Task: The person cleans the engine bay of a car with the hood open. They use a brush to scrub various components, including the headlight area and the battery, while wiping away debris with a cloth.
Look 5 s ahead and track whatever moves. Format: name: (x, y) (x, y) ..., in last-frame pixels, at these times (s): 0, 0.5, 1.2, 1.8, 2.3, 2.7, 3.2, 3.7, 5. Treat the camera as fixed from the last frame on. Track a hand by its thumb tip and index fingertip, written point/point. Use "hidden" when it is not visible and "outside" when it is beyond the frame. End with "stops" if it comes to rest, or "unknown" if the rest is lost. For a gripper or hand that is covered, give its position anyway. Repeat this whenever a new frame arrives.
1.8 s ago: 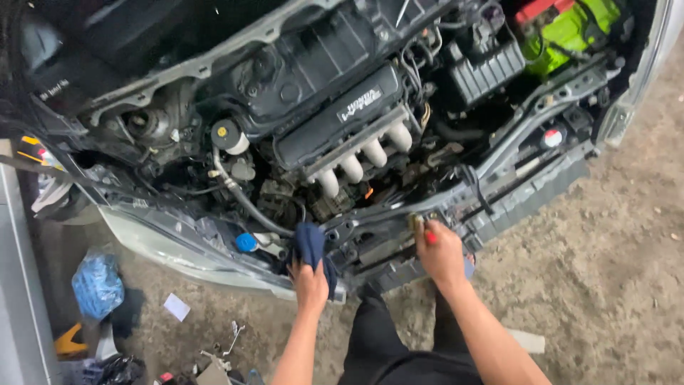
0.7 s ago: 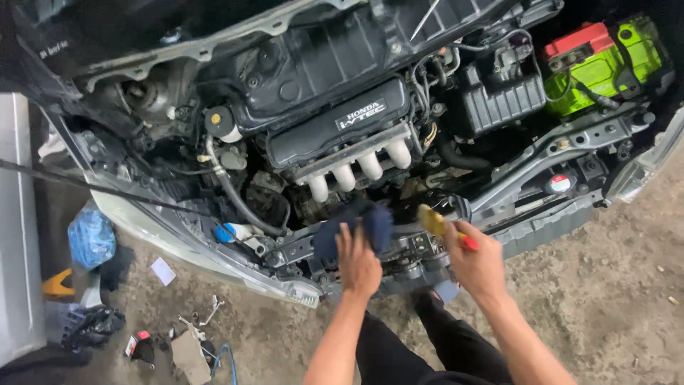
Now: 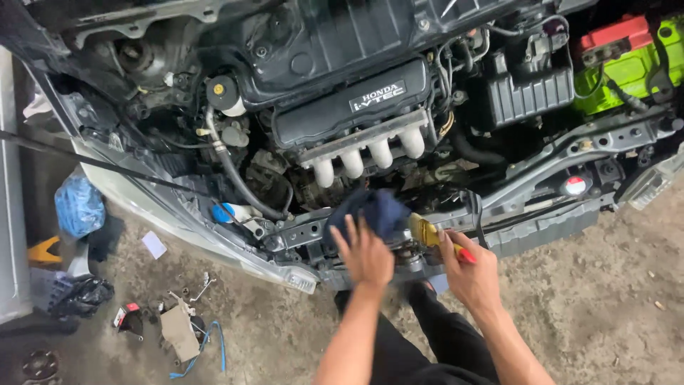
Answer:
dark blue cloth: (369, 217) (354, 217) (337, 216) (340, 226) (332, 230) (388, 279) (307, 216) (324, 212) (328, 211)
yellow paintbrush with red-tipped handle: (438, 237) (427, 233) (439, 243) (428, 232) (439, 237) (407, 228) (395, 231) (409, 239) (460, 226)
left hand: (381, 244)/(369, 225) (376, 245)/(368, 230) (342, 225)/(341, 221) (357, 249)/(350, 234) (361, 221)/(338, 239) (360, 300)/(362, 262) (317, 235)/(298, 221) (330, 233)/(322, 214) (333, 243)/(322, 215)
right hand: (441, 235)/(439, 235) (427, 231)/(425, 232) (441, 240)/(440, 240) (432, 227)/(431, 230) (449, 232)/(445, 242) (411, 227)/(407, 229) (396, 236)/(398, 231) (407, 246)/(413, 234) (455, 228)/(456, 226)

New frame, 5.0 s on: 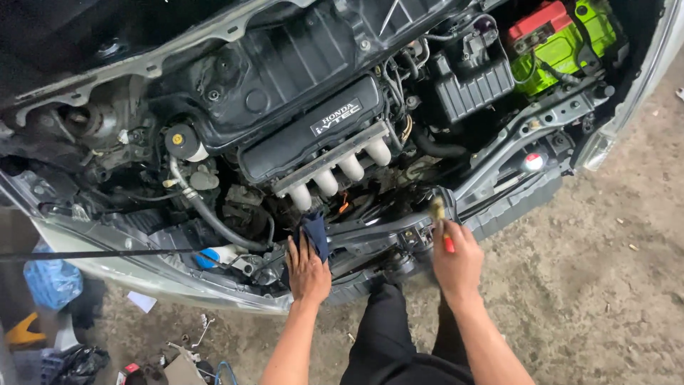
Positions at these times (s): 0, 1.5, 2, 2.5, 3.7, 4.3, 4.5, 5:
dark blue cloth: (313, 232) (433, 233) (429, 234) (407, 236) (446, 187) (469, 163) (484, 146) (481, 162)
yellow paintbrush with red-tipped handle: (441, 222) (585, 191) (543, 202) (503, 201) (543, 176) (591, 145) (610, 146) (586, 104)
left hand: (325, 262)/(309, 237) (463, 251)/(448, 229) (445, 242)/(440, 241) (423, 248)/(425, 253) (467, 204)/(451, 194) (509, 167)/(489, 150) (514, 151)/(491, 142) (500, 189)/(480, 175)
right hand: (437, 226)/(438, 223) (604, 178)/(581, 186) (555, 194)/(539, 200) (503, 206)/(504, 205) (547, 184)/(544, 179) (599, 145)/(588, 145) (629, 142)/(610, 143) (585, 107)/(579, 102)

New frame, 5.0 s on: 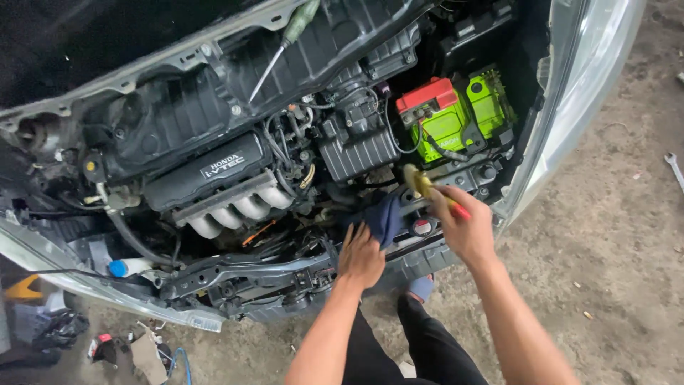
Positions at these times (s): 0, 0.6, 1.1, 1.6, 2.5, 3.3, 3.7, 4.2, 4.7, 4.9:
dark blue cloth: (377, 219) (366, 226) (366, 225) (364, 228) (362, 225) (395, 201) (429, 195) (432, 198) (416, 207) (380, 221)
yellow paintbrush with red-tipped handle: (433, 192) (430, 179) (423, 178) (454, 194) (490, 216) (483, 213) (535, 206) (541, 206) (545, 202) (504, 199)
left hand: (387, 249)/(377, 230) (376, 260)/(370, 239) (376, 258)/(371, 236) (375, 258)/(371, 233) (371, 257)/(367, 235) (417, 213)/(420, 223) (443, 224)/(445, 203) (440, 219)/(463, 199) (426, 237)/(434, 214) (392, 256)/(392, 227)
right hand: (430, 196)/(429, 189) (425, 187)/(425, 181) (424, 188)/(423, 181) (450, 191)/(447, 192) (497, 216)/(490, 213) (481, 213)/(480, 211) (543, 201)/(529, 203) (553, 199)/(536, 203) (559, 198)/(544, 198) (504, 201)/(502, 203)

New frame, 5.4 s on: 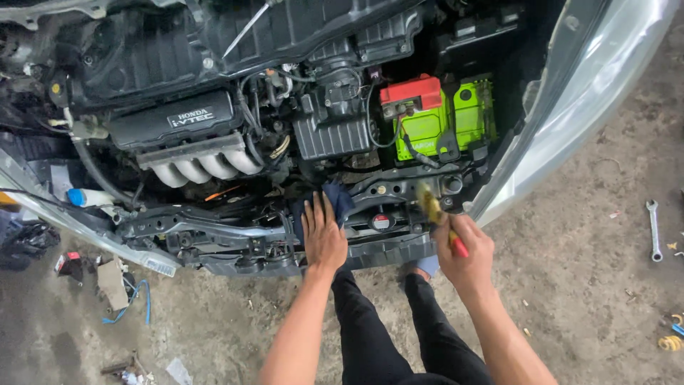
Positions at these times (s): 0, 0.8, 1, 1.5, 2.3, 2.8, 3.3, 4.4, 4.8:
dark blue cloth: (325, 206) (324, 203) (323, 204) (320, 201) (345, 195) (346, 173) (386, 195) (376, 230) (390, 253)
yellow paintbrush with red-tipped handle: (439, 217) (423, 233) (425, 226) (460, 209) (411, 177) (477, 194) (488, 189) (439, 211) (443, 221)
left hand: (341, 226)/(325, 194) (340, 222)/(325, 194) (340, 221)/(325, 193) (338, 219)/(322, 193) (365, 205)/(355, 185) (356, 184)/(345, 174) (395, 232)/(406, 194) (398, 270)/(386, 241) (380, 257)/(372, 253)
right hand: (442, 220)/(440, 227) (439, 230)/(433, 240) (431, 223)/(420, 229) (469, 206)/(457, 211) (411, 177)/(413, 181) (486, 193)/(479, 201) (489, 187)/(487, 188) (445, 208)/(442, 215) (445, 224)/(444, 232)

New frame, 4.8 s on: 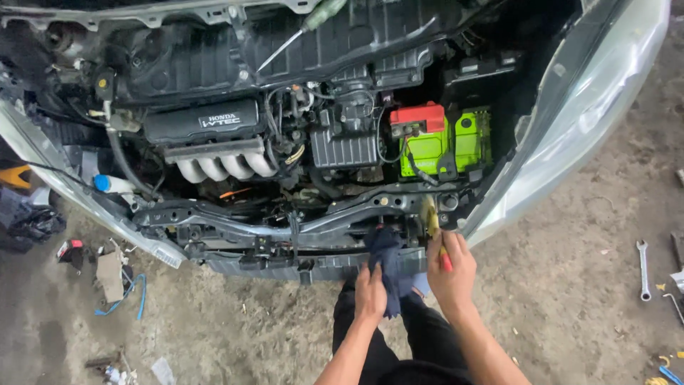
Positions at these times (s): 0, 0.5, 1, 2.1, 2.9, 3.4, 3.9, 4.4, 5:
dark blue cloth: (386, 262) (379, 182) (412, 209) (412, 196) stops
yellow paintbrush with red-tipped handle: (436, 232) (454, 248) (457, 246) (447, 240) (457, 240) (469, 199) (461, 199) (475, 188) (481, 163)
left hand: (376, 265)/(369, 262) (381, 205)/(367, 186) (415, 238)/(421, 204) (413, 203)/(409, 207) (409, 205)/(406, 208) (411, 205)/(406, 206) (413, 205)/(408, 206) (410, 205)/(414, 204) (413, 200)/(411, 197)
right hand: (438, 235)/(436, 242) (461, 254)/(453, 264) (458, 240)/(453, 243) (446, 241)/(445, 246) (456, 236)/(452, 243) (465, 208)/(462, 195) (462, 207)/(457, 198) (472, 196)/(469, 178) (480, 161)/(476, 159)

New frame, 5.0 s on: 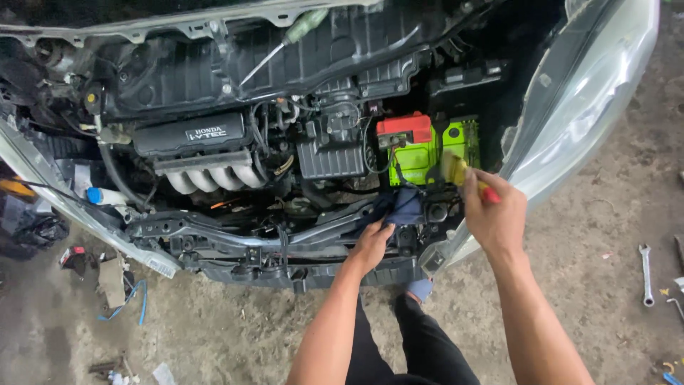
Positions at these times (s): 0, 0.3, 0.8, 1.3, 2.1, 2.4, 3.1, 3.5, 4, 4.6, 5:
dark blue cloth: (399, 209) (399, 207) (401, 209) (398, 208) (400, 208) (389, 156) (442, 149) (444, 149) (429, 177) (426, 179) (427, 185)
yellow paintbrush with red-tipped handle: (468, 179) (460, 181) (459, 135) (456, 160) (468, 197) (492, 182) (500, 182) (509, 191) (512, 201) (507, 209) (506, 213)
left hand: (402, 213)/(402, 209) (398, 220)/(399, 213) (403, 218)/(402, 217) (398, 218)/(399, 215) (396, 222)/(400, 217) (410, 174)/(397, 164) (445, 187)/(445, 156) (449, 183)/(449, 149) (446, 217)/(442, 183) (442, 214)/(436, 186) (435, 224)/(430, 189)
right hand: (466, 177)/(463, 173) (458, 175)/(456, 180) (458, 134)/(464, 143) (453, 155)/(457, 164) (466, 183)/(461, 189) (498, 174)/(491, 180) (505, 170)/(495, 174) (514, 183)/(502, 186) (523, 197)/(507, 195) (519, 207)/(505, 206) (522, 212)/(508, 213)

